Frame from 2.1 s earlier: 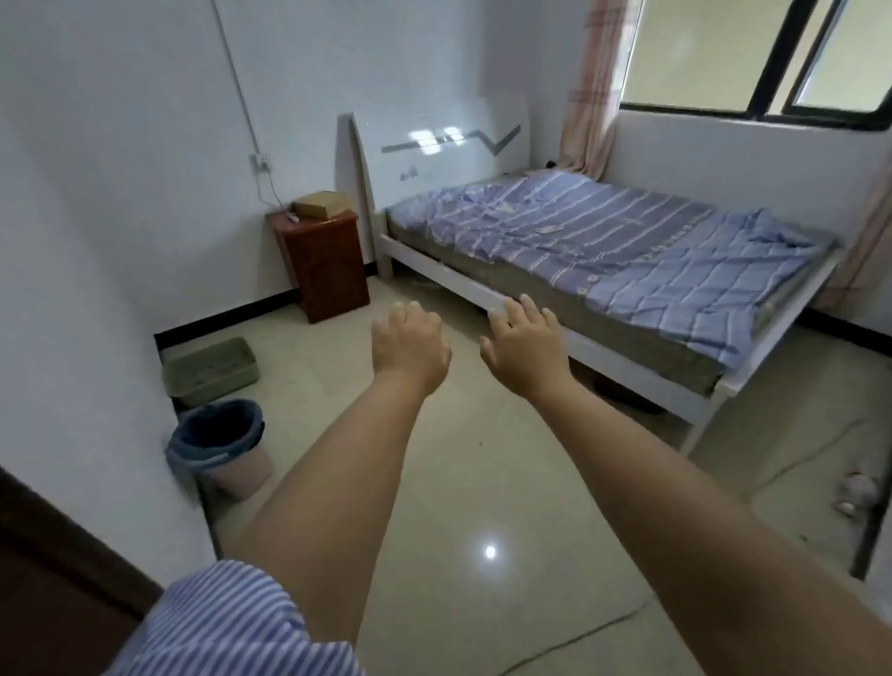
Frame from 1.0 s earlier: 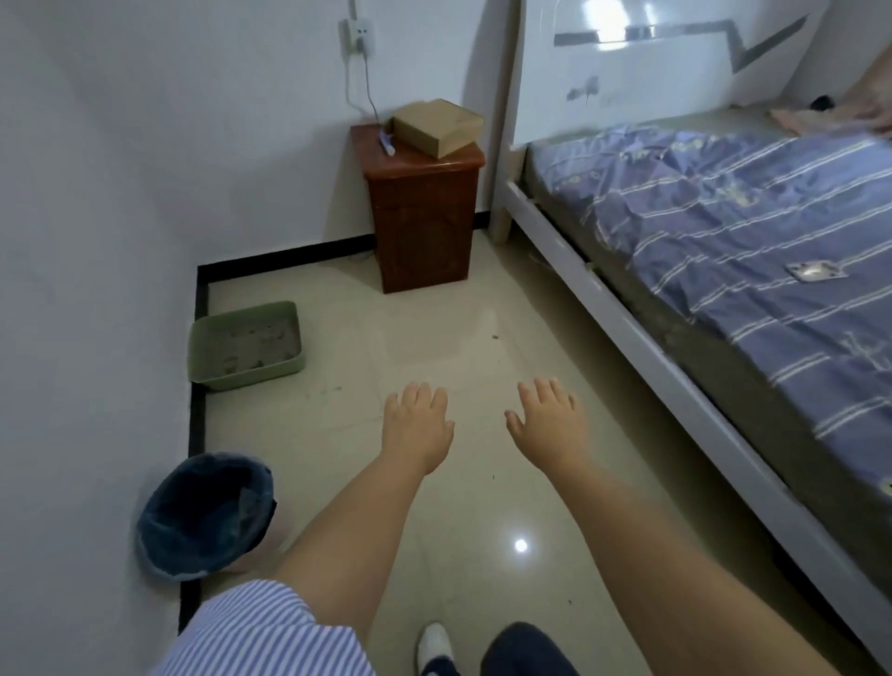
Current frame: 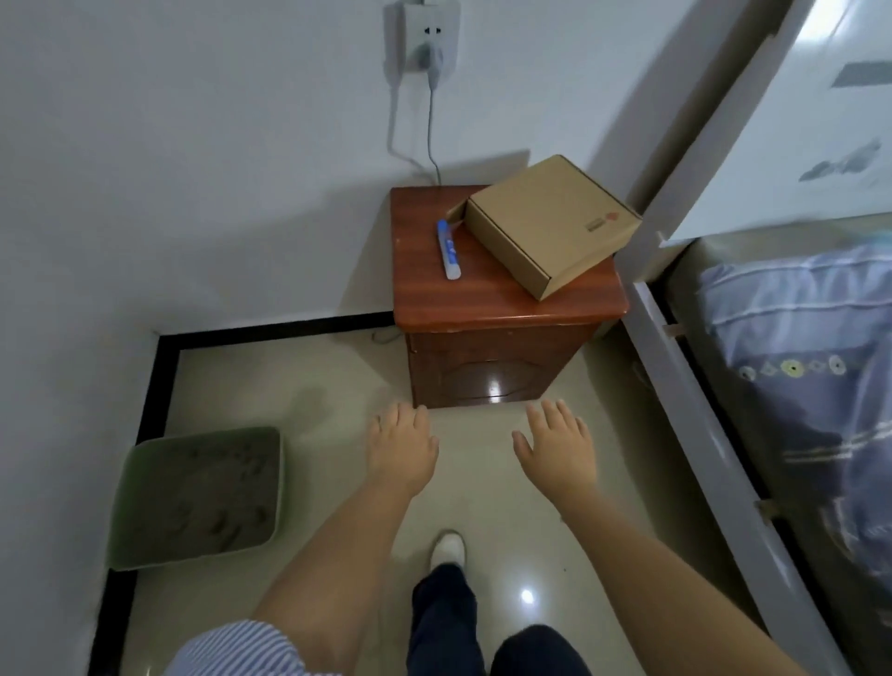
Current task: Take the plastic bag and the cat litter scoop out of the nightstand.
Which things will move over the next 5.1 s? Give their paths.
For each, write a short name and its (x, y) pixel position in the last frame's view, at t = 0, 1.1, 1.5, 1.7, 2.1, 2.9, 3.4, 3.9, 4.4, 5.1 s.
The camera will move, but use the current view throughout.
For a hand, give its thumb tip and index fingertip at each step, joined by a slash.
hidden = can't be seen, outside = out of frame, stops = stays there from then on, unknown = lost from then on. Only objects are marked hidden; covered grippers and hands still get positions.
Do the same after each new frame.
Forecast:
red-brown wooden nightstand door: (491, 378) (501, 381) (504, 404) (519, 419) (574, 424) (522, 413) stops
clear plastic bag with red print: hidden (467, 374) (467, 374) (467, 374) (467, 374) (467, 374) (467, 374) (461, 370) (440, 414) (436, 413)
left hand: (435, 432)/(421, 410) (403, 411)/(406, 385) (412, 419)/(422, 414) (477, 405)/(488, 394) (598, 427)/(614, 413) (494, 415)/(491, 402) (435, 401)/(436, 387) (444, 401)/(432, 390) (423, 413)/(426, 418) (433, 414)/(416, 404)
right hand: (514, 426)/(527, 393) (461, 364)/(470, 385) (475, 397)/(476, 405) (499, 426)/(507, 429) (616, 480)/(616, 485) (537, 413)/(541, 387) (474, 397)/(479, 375) (470, 389)/(467, 387) (476, 393)/(471, 393) (475, 364)/(481, 363)

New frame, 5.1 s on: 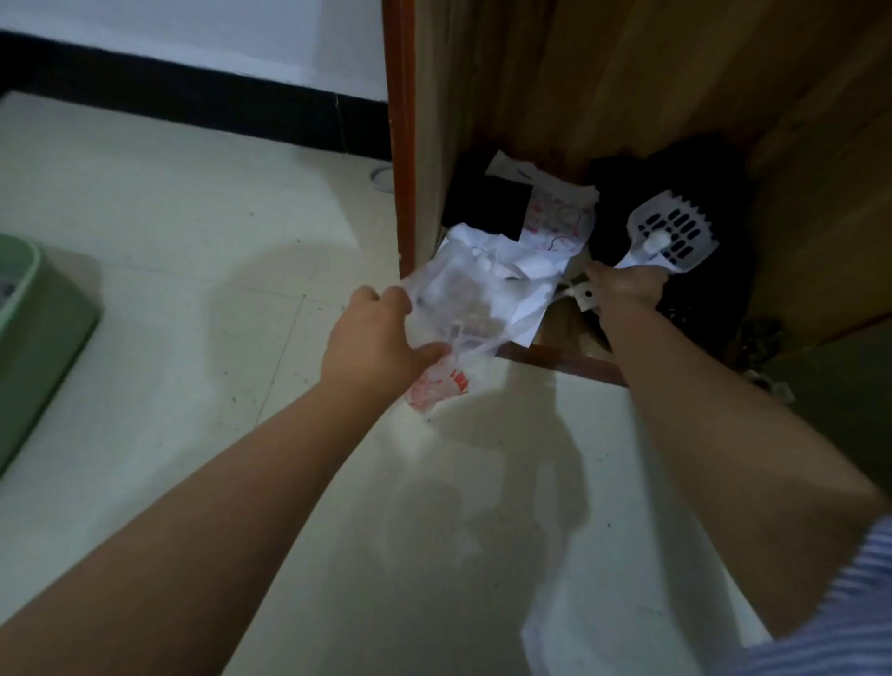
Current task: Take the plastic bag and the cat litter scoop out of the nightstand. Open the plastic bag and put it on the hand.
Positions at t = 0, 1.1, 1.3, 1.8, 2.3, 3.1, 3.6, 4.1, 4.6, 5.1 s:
clear plastic bag with red print: (453, 328) outside hidden outside outside hidden hidden hidden hidden outside
white slotted litter scoop: (652, 248) outside outside outside outside hidden hidden hidden hidden outside
left hand: (444, 336)/(406, 295) outside outside outside (14, 350)/(73, 310) unknown
right hand: (591, 262)/(605, 268) outside outside outside (205, 284)/(249, 273) unknown

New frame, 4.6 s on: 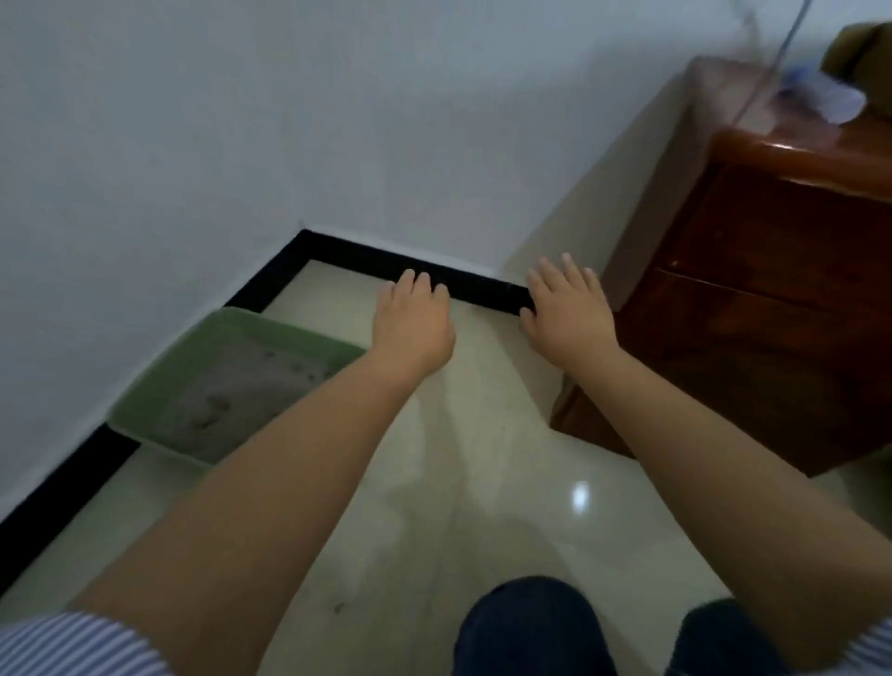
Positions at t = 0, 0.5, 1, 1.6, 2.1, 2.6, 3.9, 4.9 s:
clear plastic bag with red print: hidden (205, 524) (192, 568) (214, 571) (190, 574) (42, 643) (153, 619) (138, 564)
white slotted litter scoop: hidden (257, 430) (257, 448) (305, 437) (311, 434) hidden (242, 508) (242, 508)
left hand: (446, 313)/(435, 290) (220, 483)/(179, 474) (252, 524)/(237, 512) (254, 512)/(233, 507) (148, 541)/(162, 544) (4, 608)/outside (89, 610)/(110, 585) (75, 594)/(79, 583)
right hand: (522, 302)/(528, 260) (275, 416)/(285, 406) (290, 450)/(269, 426) (303, 439)/(270, 427) (300, 442)/(289, 433) (63, 538)/(65, 514) (152, 517)/(167, 522) unknown

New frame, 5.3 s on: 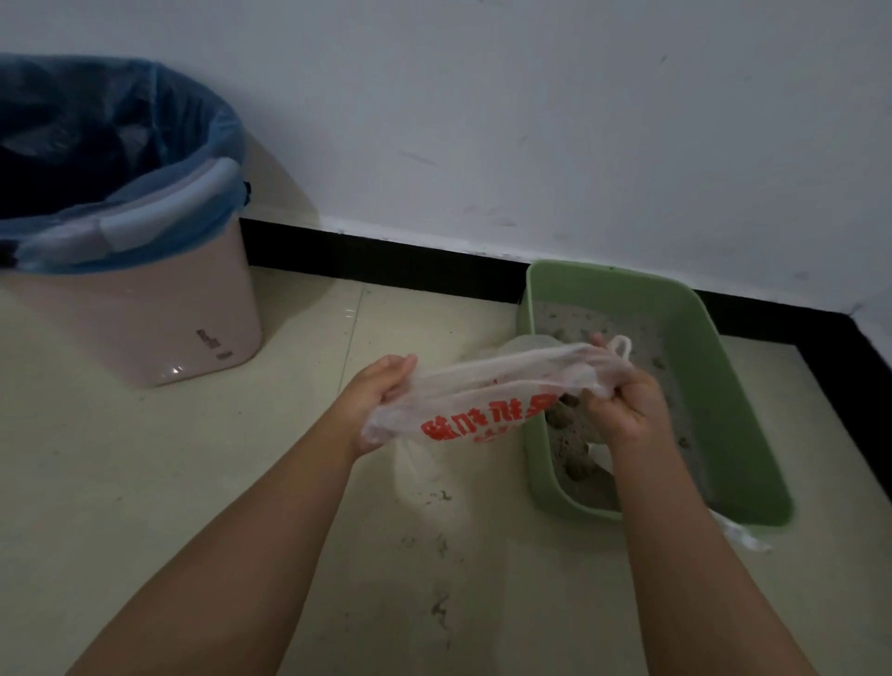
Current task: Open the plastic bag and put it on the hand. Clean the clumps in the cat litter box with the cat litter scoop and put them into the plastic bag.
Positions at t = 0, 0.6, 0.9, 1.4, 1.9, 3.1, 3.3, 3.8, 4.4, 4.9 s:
clear plastic bag with red print: (488, 397) (466, 407) (475, 409) (492, 383) (452, 407) (441, 411) (429, 403) (424, 396) (437, 365) (439, 373)
white slotted litter scoop: (718, 523) (718, 523) (718, 523) (718, 523) (718, 523) (718, 523) (718, 523) (718, 523) (670, 473) (692, 443)
left hand: (413, 359)/(406, 373) (398, 350)/(376, 345) (383, 436)/(387, 422) (435, 377)/(451, 373) (359, 323)/(371, 345) (386, 424)/(377, 411) (346, 404)/(349, 389) (385, 376)/(371, 345) (559, 424)/(547, 403) (458, 394)/(459, 347)
right hand: (581, 340)/(584, 336) (569, 386)/(567, 404) (603, 338)/(582, 364) (619, 374)/(587, 375) (550, 371)/(524, 396) (504, 408)/(495, 418) (512, 406)/(503, 419) (504, 402)/(505, 412) (717, 531)/(700, 515) (669, 480)/(669, 495)

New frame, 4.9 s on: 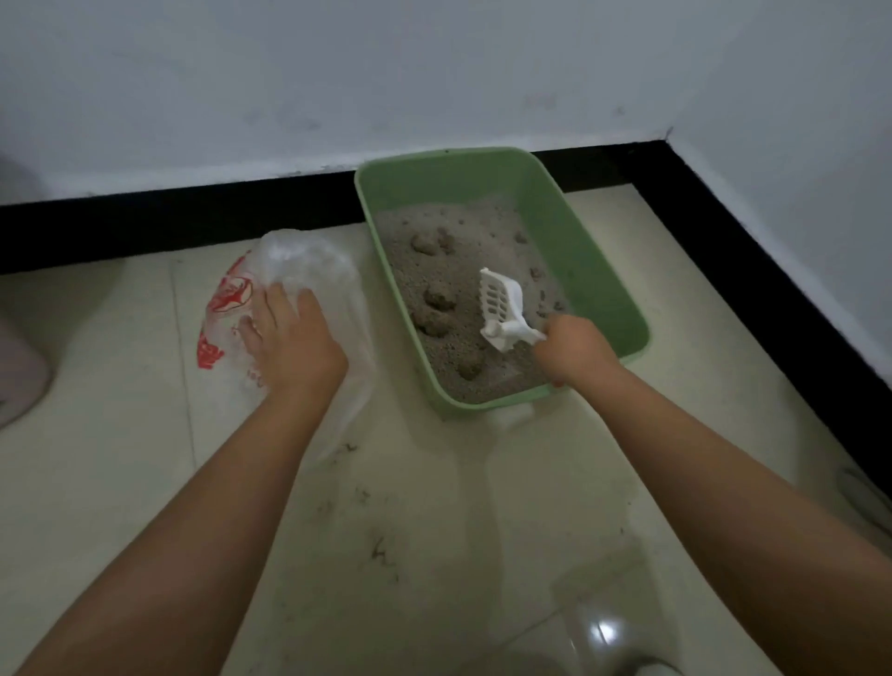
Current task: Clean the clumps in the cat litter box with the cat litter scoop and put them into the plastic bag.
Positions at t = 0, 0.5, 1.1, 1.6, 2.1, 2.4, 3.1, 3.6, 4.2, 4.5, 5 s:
clear plastic bag with red print: (286, 328) (291, 327) (314, 360) (308, 366) (308, 366) (308, 366) (308, 366) (297, 377) (282, 362) (264, 358) (264, 358)
white slotted litter scoop: (511, 318) (561, 333) (530, 351) (501, 349) (493, 326) (528, 288) (502, 296) (346, 338) (350, 263) (515, 301) (496, 317)
left hand: (314, 343)/(296, 290) (389, 368)/(380, 336) (369, 391)/(364, 351) (448, 374)/(430, 392) (447, 374)/(430, 385) (450, 374)/(431, 384) (434, 370)/(416, 360) (243, 343)/(238, 357) (213, 372)/(198, 329) (398, 367)/(389, 383) (456, 388)/(427, 386)
right hand: (543, 349)/(545, 363) (585, 332)/(615, 352) (545, 355)/(599, 355) (520, 354)/(568, 352) (520, 339)/(561, 345) (561, 310)/(601, 329) (536, 322)/(577, 342) (399, 340)/(433, 350) (422, 289)/(432, 292) (555, 316)/(598, 346) (516, 341)/(553, 351)

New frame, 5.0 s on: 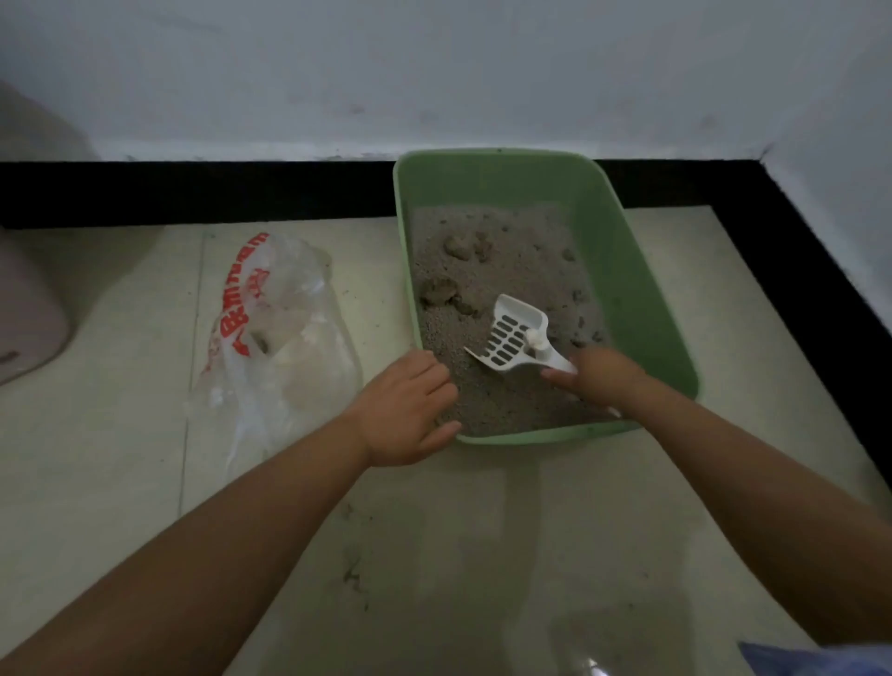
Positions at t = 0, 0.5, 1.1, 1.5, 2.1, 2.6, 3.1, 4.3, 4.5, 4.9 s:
clear plastic bag with red print: (276, 342) (276, 342) (276, 342) (276, 342) (276, 342) (271, 362) (253, 375) (263, 325) stops
white slotted litter scoop: (521, 342) (497, 320) (536, 277) (518, 291) (518, 301) (351, 310) (283, 331) (512, 281) (495, 269) (533, 269)
left hand: (460, 416)/(430, 407) (453, 403)/(434, 401) (453, 403)/(430, 402) (453, 404)/(431, 403) (432, 400)/(413, 384) (203, 367)/(176, 345) (161, 362)/(168, 367) (444, 353)/(430, 366) stops
right hand: (542, 370)/(582, 389) (506, 343)/(536, 361) (552, 324)/(570, 355) (547, 339)/(568, 364) (549, 345)/(577, 379) (401, 338)/(441, 366) (357, 356)/(357, 343) (525, 295)/(540, 321) (502, 284)/(515, 310) (547, 296)/(565, 328)

